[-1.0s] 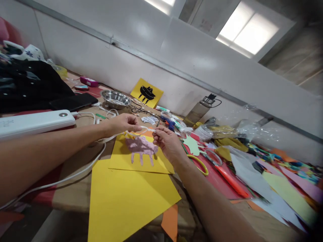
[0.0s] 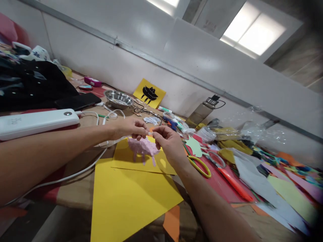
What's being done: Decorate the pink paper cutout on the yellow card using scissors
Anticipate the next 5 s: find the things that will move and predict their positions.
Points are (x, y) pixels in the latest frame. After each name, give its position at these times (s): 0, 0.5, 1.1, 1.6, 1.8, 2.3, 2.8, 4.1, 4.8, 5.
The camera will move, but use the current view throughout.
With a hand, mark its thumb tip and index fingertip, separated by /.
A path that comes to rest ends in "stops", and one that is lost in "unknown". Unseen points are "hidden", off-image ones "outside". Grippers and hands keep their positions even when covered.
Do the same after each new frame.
large red-handled scissors: (184, 161) (184, 161) (187, 160) (175, 145) (163, 143) (158, 141) (159, 144) (179, 154) stops
thin white decorative strip: (149, 133) (144, 129) (141, 124) (145, 119) (144, 117) (138, 120) (137, 121) (130, 121) stops
left hand: (150, 134)/(148, 137) (145, 131)/(142, 132) (145, 126)/(141, 127) (146, 120)/(144, 121) (146, 118)/(143, 118) (146, 124)/(145, 123) (145, 125)/(146, 125) (137, 124)/(135, 125) stops
right hand: (153, 133)/(153, 133) (175, 142)/(173, 142) (191, 167)/(189, 151) (175, 150)/(171, 131) (159, 149)/(160, 134) (153, 143)/(153, 131) (155, 146)/(153, 135) (170, 141)/(168, 143) (152, 140)/(148, 141) (148, 140)/(144, 141)

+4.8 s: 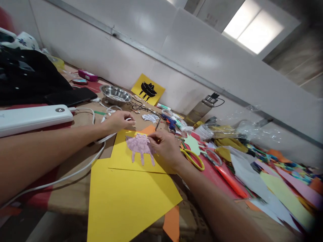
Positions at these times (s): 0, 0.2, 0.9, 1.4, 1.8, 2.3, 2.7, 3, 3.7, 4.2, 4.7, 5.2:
thin white decorative strip: (129, 120) (129, 120) (130, 121) (129, 121) (129, 120) (129, 121) (129, 121) (132, 118) (134, 130) (134, 134) stops
left hand: (135, 124)/(133, 124) (135, 124)/(134, 124) (135, 124)/(134, 125) (135, 124)/(134, 125) (135, 124)/(134, 125) (135, 124)/(134, 125) (137, 125)/(135, 126) (140, 122)/(138, 124) (140, 136)/(140, 137) (138, 140)/(140, 142) stops
right hand: (151, 138)/(147, 140) (146, 139)/(142, 139) (144, 142)/(140, 144) (148, 139)/(145, 139) (145, 140)/(141, 140) (144, 140)/(141, 141) (147, 137)/(143, 136) (160, 131)/(155, 128) (143, 139)/(141, 139) (145, 139)/(140, 141) (145, 138)/(141, 139) (144, 141)/(138, 142)

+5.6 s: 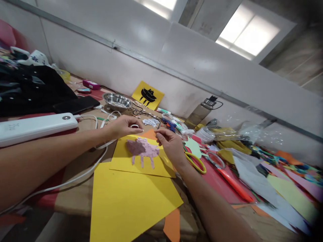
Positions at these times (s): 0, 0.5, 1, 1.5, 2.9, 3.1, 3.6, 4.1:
large red-handled scissors: (181, 157) (181, 157) hidden hidden (181, 159) (183, 158) (171, 143) (155, 141)
thin white decorative strip: (135, 126) (141, 131) (142, 133) (145, 137) (138, 126) (137, 124) (144, 120) (136, 118)
left hand: (143, 132)/(142, 132) (147, 137)/(146, 136) (147, 138)/(148, 136) (146, 134)/(146, 135) (143, 127)/(140, 129) (143, 125)/(139, 127) (145, 121)/(142, 123) (145, 122)/(142, 121)
right hand: (157, 134)/(154, 132) (148, 137)/(145, 136) (149, 136)/(149, 137) (152, 137)/(152, 137) (190, 169)/(181, 153) (190, 168)/(186, 149) (171, 150)/(166, 129) (151, 144)/(150, 130)

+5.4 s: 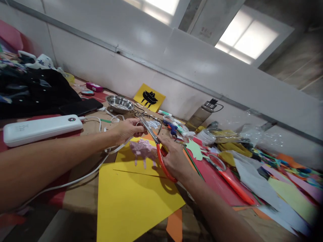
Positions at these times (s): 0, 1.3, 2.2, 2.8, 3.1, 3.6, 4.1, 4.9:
large red-handled scissors: (159, 147) (183, 157) (185, 157) stops
thin white decorative strip: (138, 124) (125, 124) (127, 122) (129, 122) stops
left hand: (146, 131)/(147, 132) (140, 110)/(137, 111) (140, 123)/(138, 124) (141, 124)/(138, 125) (140, 124)/(138, 126) (141, 125)/(139, 127) (141, 126)/(140, 127) (142, 127)/(141, 128)
right hand: (156, 150)/(155, 137) (178, 156)/(179, 146) (171, 145)/(170, 147) (174, 142)/(172, 145) (170, 144)/(169, 146) (162, 160)/(159, 162) (159, 166)/(154, 167) (171, 160)/(166, 153)

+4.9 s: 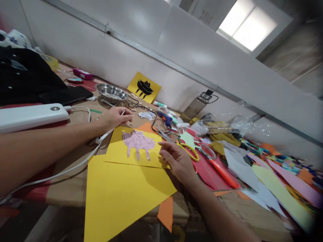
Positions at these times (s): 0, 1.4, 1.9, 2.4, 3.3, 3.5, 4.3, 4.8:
thin white decorative strip: (122, 114) (129, 99) (125, 85) (112, 83) (134, 117) (133, 119) (142, 122) (134, 120)
left hand: (135, 118)/(133, 119) (127, 85)/(125, 88) (111, 63)/(109, 65) (113, 70)/(110, 71) (144, 123)/(140, 120) (144, 124)/(142, 122) (143, 123)/(141, 125) (138, 120)/(136, 120)
right hand: (163, 151)/(159, 144) (129, 130)/(125, 119) (136, 119)/(135, 117) (145, 113)/(149, 106) (140, 121)/(140, 123) (140, 121)/(142, 124) (145, 121)/(146, 123) (152, 122)/(151, 123)

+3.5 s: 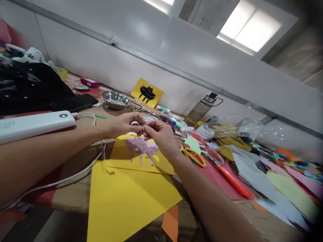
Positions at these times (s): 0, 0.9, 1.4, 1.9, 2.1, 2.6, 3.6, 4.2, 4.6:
large red-handled scissors: (181, 152) (181, 152) (181, 152) (181, 152) (181, 156) (184, 142) (150, 135) (151, 136) (151, 138)
thin white decorative strip: (136, 124) (145, 127) (137, 125) (135, 121) (134, 114) (136, 114) (136, 120) (136, 121) (135, 123)
left hand: (146, 128)/(145, 126) (146, 128)/(144, 129) (141, 125)/(139, 124) (140, 120)/(137, 119) (136, 113)/(134, 114) (137, 115)/(137, 115) (141, 124)/(141, 121) stops
right hand: (143, 126)/(145, 128) (148, 125)/(149, 127) (155, 127)/(153, 127) (191, 165)/(186, 153) (191, 164)/(185, 148) (183, 150)/(181, 132) (151, 141)/(150, 126) stops

